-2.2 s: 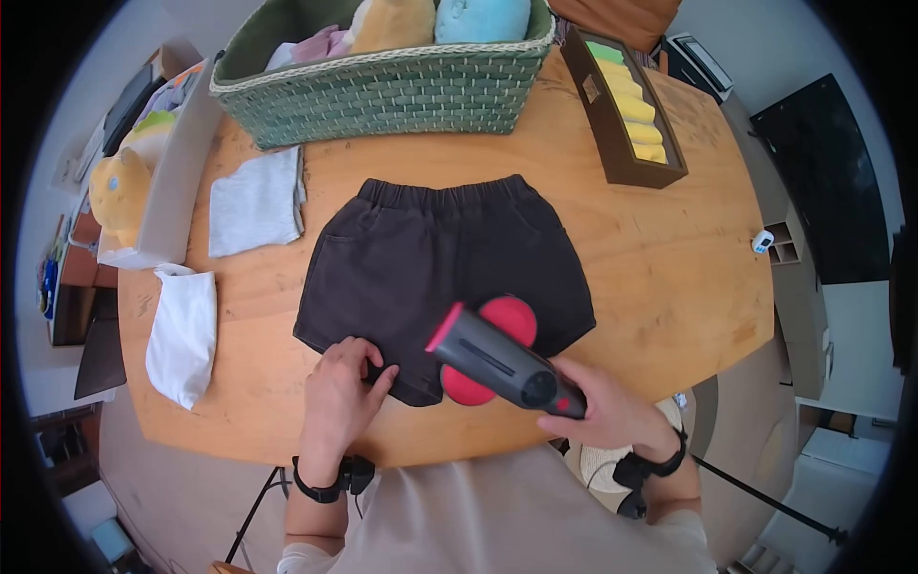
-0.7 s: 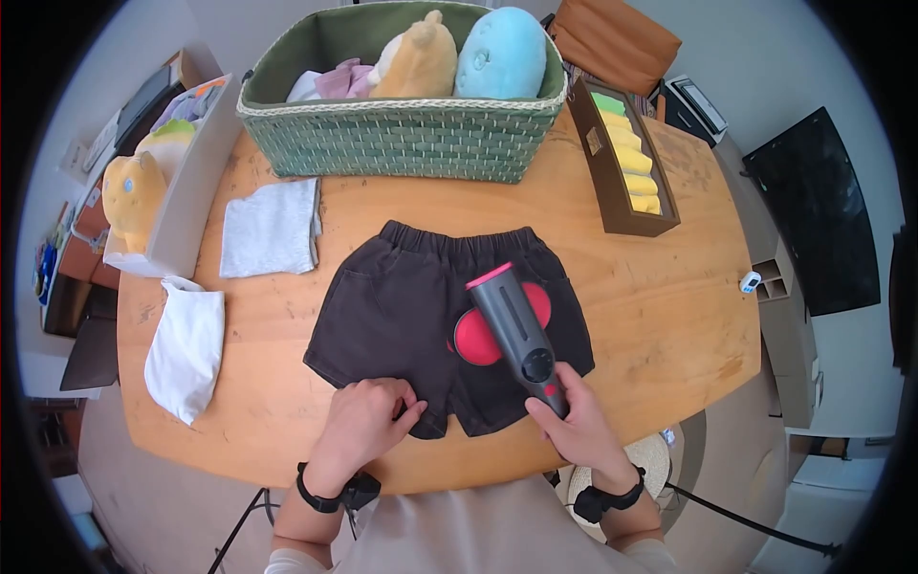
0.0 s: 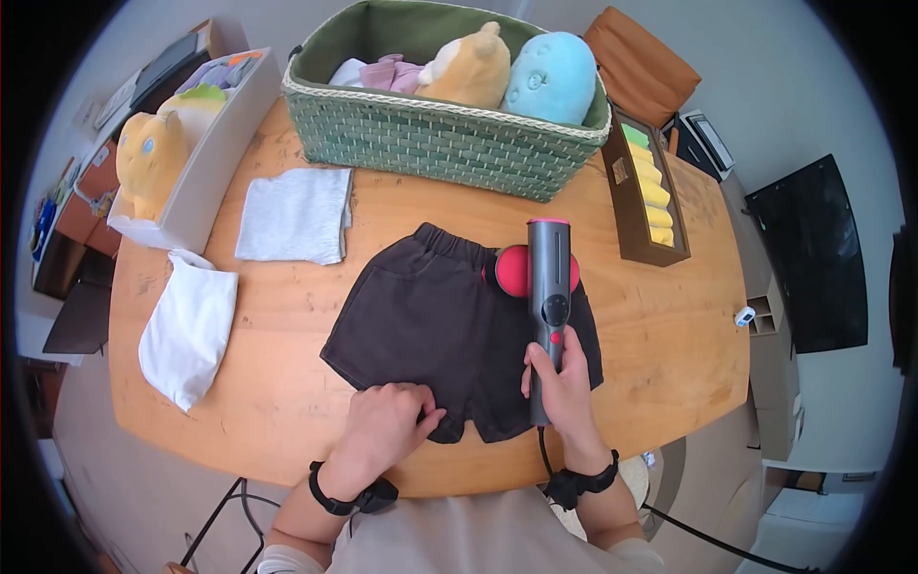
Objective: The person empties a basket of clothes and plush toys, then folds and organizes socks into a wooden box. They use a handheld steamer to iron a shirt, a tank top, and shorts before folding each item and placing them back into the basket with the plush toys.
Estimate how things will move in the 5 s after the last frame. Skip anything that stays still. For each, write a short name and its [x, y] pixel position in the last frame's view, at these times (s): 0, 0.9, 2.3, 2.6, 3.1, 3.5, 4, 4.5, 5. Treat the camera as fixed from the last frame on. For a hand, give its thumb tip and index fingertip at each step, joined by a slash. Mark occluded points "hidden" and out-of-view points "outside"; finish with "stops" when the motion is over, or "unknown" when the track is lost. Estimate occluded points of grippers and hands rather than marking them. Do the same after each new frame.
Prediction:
gray and pink handheld steamer: [549, 290] [557, 249] [430, 283] [426, 255] [416, 223] [437, 220] [645, 326] [688, 336] [682, 334]
black shorts: [456, 327] [456, 327] [485, 304] [478, 298] [475, 291] [446, 305] [465, 298] stops
left hand: [438, 413]/[423, 415] [433, 436]/[416, 428] [334, 360]/[319, 373] stops
right hand: [529, 344]/[534, 331] [536, 298]/[545, 287] [427, 340]/[432, 332] [418, 308]/[427, 305] [411, 271]/[421, 270] [426, 302]/[444, 270] [621, 388]/[646, 364] [672, 377]/[691, 364] [655, 367]/[678, 351]

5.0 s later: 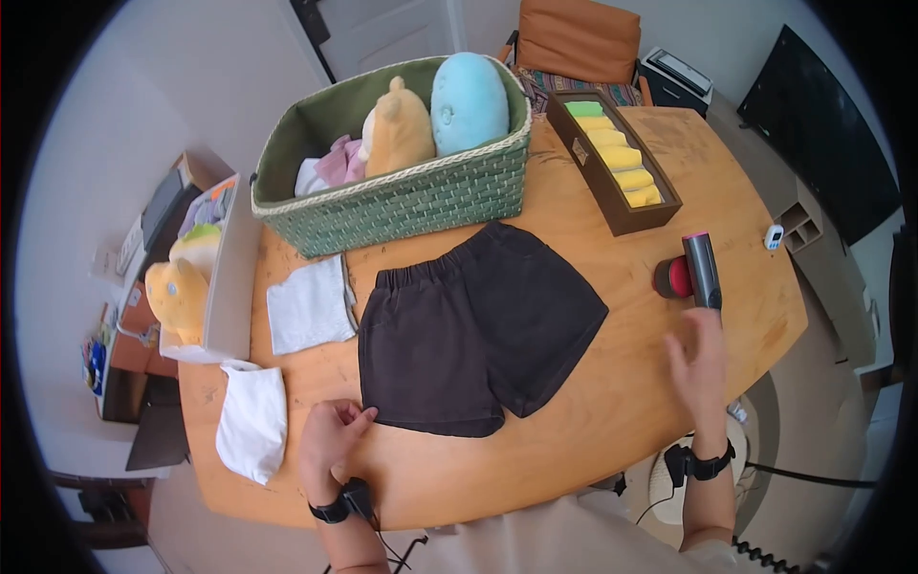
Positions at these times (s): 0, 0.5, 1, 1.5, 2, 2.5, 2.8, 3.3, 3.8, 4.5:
black shorts: [473, 330] [471, 340] [535, 345] [533, 354] [526, 348] [536, 350] [517, 356] [513, 360] [524, 342] [524, 379]
left hand: [372, 412]/[361, 427] [327, 393]/[339, 381] [580, 375]/[574, 358] [521, 339]/[517, 287] [454, 407]/[498, 377] [492, 420]/[504, 398] [440, 405]/[448, 380] [448, 355]/[429, 334] [503, 391]/[533, 334] [491, 401]/[492, 379]
right hand: [671, 336]/[689, 311] [597, 347]/[604, 340] [603, 326]/[611, 332] [586, 354]/[598, 342] [597, 367]/[589, 352] [622, 360]/[600, 345] [601, 378]/[587, 358] [572, 334]/[573, 320] [585, 336]/[586, 300] [562, 366]/[551, 319]

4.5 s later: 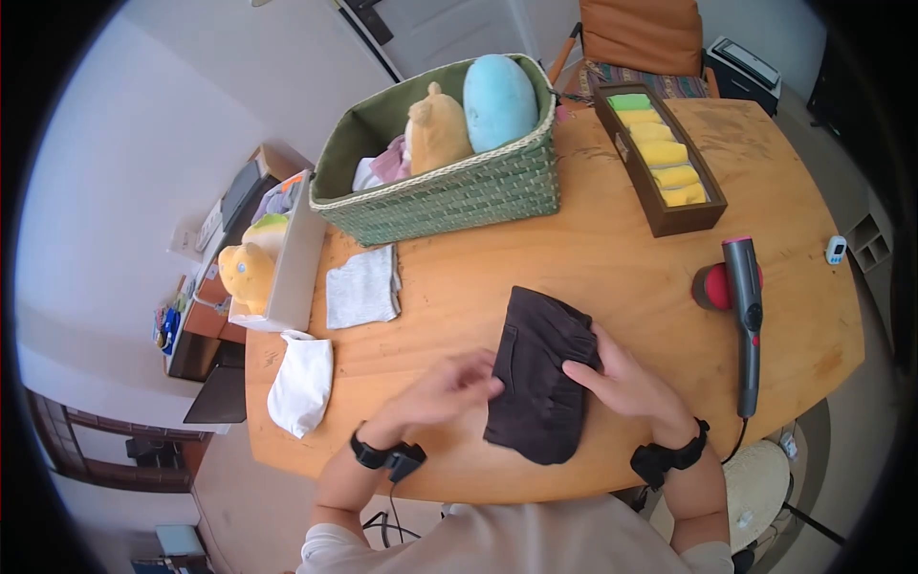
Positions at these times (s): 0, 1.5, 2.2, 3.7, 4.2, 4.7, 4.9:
black shorts: [542, 376] [556, 355] [541, 355] [487, 343] [486, 345] [426, 322] [338, 295]
folded light gray garment: [363, 288] [363, 288] [363, 288] [363, 288] [363, 288] [402, 278] [333, 332]
left hand: [496, 391]/[506, 370] [534, 400]/[528, 319] [452, 362]/[453, 330] [469, 352]/[460, 325] [418, 360]/[409, 341] [380, 315]/[367, 292] [314, 338]/[292, 317]
right hand: [566, 367]/[569, 319] [563, 381]/[572, 310] [608, 336]/[594, 295] [590, 338]/[598, 308] [563, 357]/[574, 329] stops

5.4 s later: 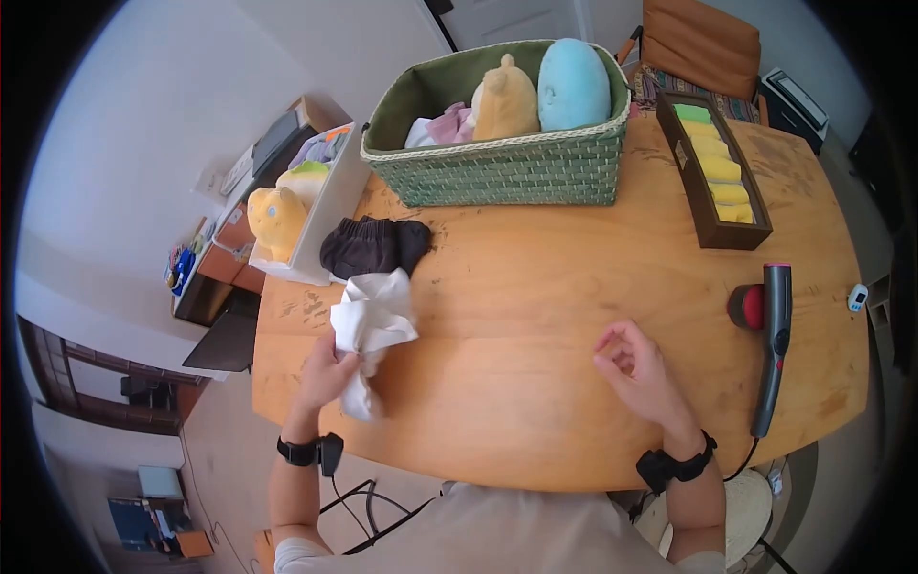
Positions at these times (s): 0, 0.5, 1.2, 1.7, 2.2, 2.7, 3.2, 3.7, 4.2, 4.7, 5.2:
gray and pink handheld steamer: [775, 324] [775, 324] [775, 324] [775, 324] [775, 324] [775, 324] [775, 324] [775, 324] [776, 324] [743, 362] [685, 338]
white shorts: [373, 327] [531, 346] [552, 343] [643, 345] [568, 339] [583, 338] [577, 353] [561, 336] [534, 349] stops
left hand: [356, 357]/[355, 333] [461, 361]/[469, 367] [486, 318]/[496, 292] [464, 437]/[474, 410] [430, 373]/[421, 379] [469, 393]/[467, 370] [461, 402]/[464, 397] [456, 297]/[447, 290] [452, 377]/[437, 360] [418, 361]/[407, 358] [464, 429]/[461, 407]
right hand: [595, 362]/[605, 334] [604, 351]/[604, 316] [617, 346]/[620, 330] [780, 268]/[801, 222] [605, 348]/[608, 317] [634, 425]/[635, 412] [664, 426]/[669, 416] [644, 419]/[647, 416] [765, 370]/[788, 370] [711, 415]/[722, 402] [672, 396]/[683, 381]

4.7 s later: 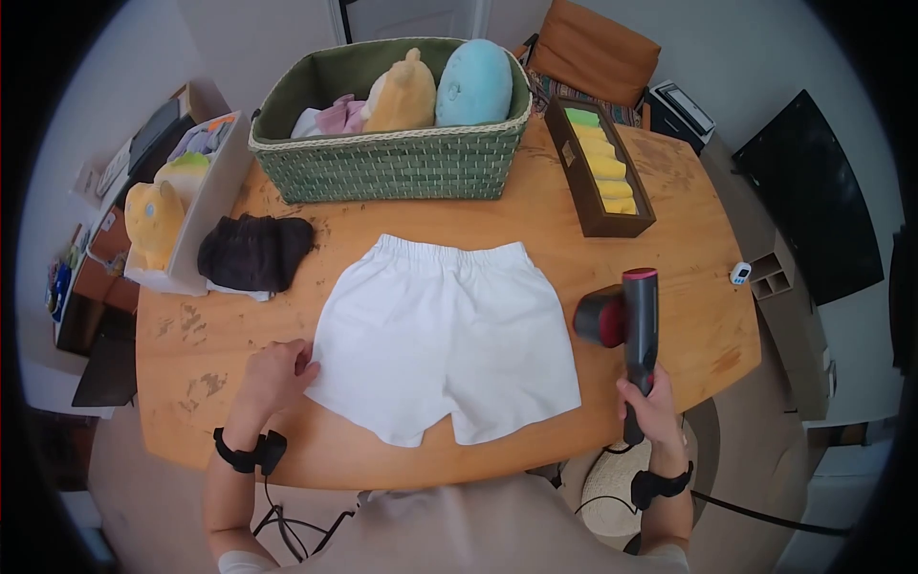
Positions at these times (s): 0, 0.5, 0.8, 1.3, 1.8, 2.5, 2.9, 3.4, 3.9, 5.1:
gray and pink handheld steamer: [638, 333] [578, 319] [553, 343] [575, 344] [585, 329] [517, 359] [531, 394] [497, 413] [542, 422] [458, 341]
left hand: [314, 370]/[302, 367] [377, 434]/[369, 412] [401, 445]/[394, 426] [407, 441]/[409, 433] [461, 446]/[459, 437] [409, 419]/[400, 402] [379, 394]/[353, 361] [375, 392]/[350, 358] [367, 371]/[352, 339] [402, 297]/[401, 284]
right hand: [618, 382]/[625, 370] [575, 371]/[583, 357] [556, 395]/[565, 380] [565, 391]/[585, 373] [580, 378]/[594, 362] [520, 420]/[533, 402] [535, 446]/[544, 427] [512, 464]/[525, 441] [561, 473]/[563, 453] [468, 397]/[482, 384]

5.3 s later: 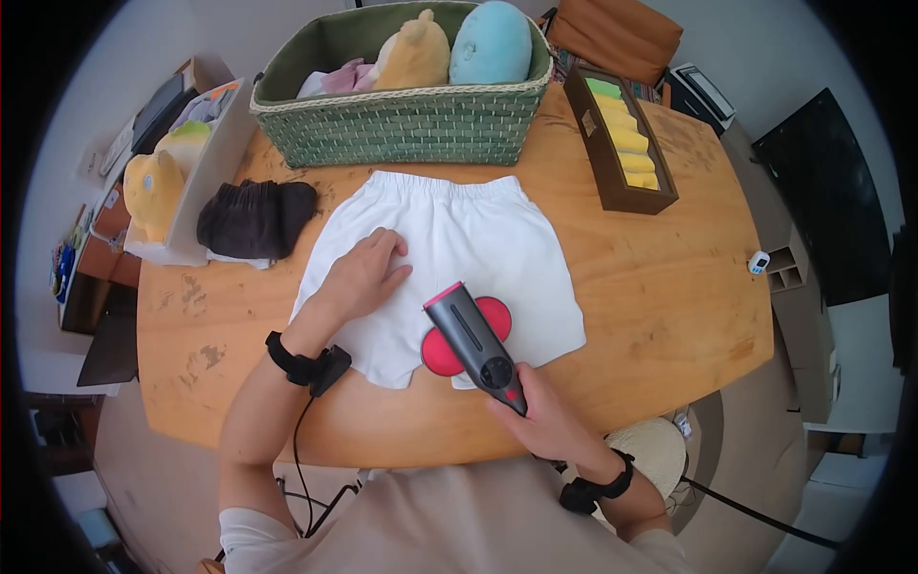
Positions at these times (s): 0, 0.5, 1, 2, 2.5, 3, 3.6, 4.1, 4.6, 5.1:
gray and pink handheld steamer: [476, 346] [505, 392] [486, 317] [477, 214] [496, 196] [557, 362] [557, 373] [532, 279] [518, 203] [689, 322]
left hand: [403, 273]/[398, 255] [404, 278]/[398, 256] [396, 338]/[381, 336] [445, 385]/[425, 383] [440, 425]/[423, 414] [429, 364]/[415, 355] [486, 437]/[521, 398] [479, 429]/[516, 393] [483, 433]/[518, 397] [500, 443]/[524, 401]
right hand: [489, 404]/[505, 388] [519, 445]/[534, 426] [484, 380]/[498, 363] [469, 256]/[478, 260] [486, 240]/[494, 244] [555, 422]/[561, 401] [558, 428]/[563, 408] [529, 333]/[534, 323] [513, 252]/[520, 246] [661, 398]/[661, 356]

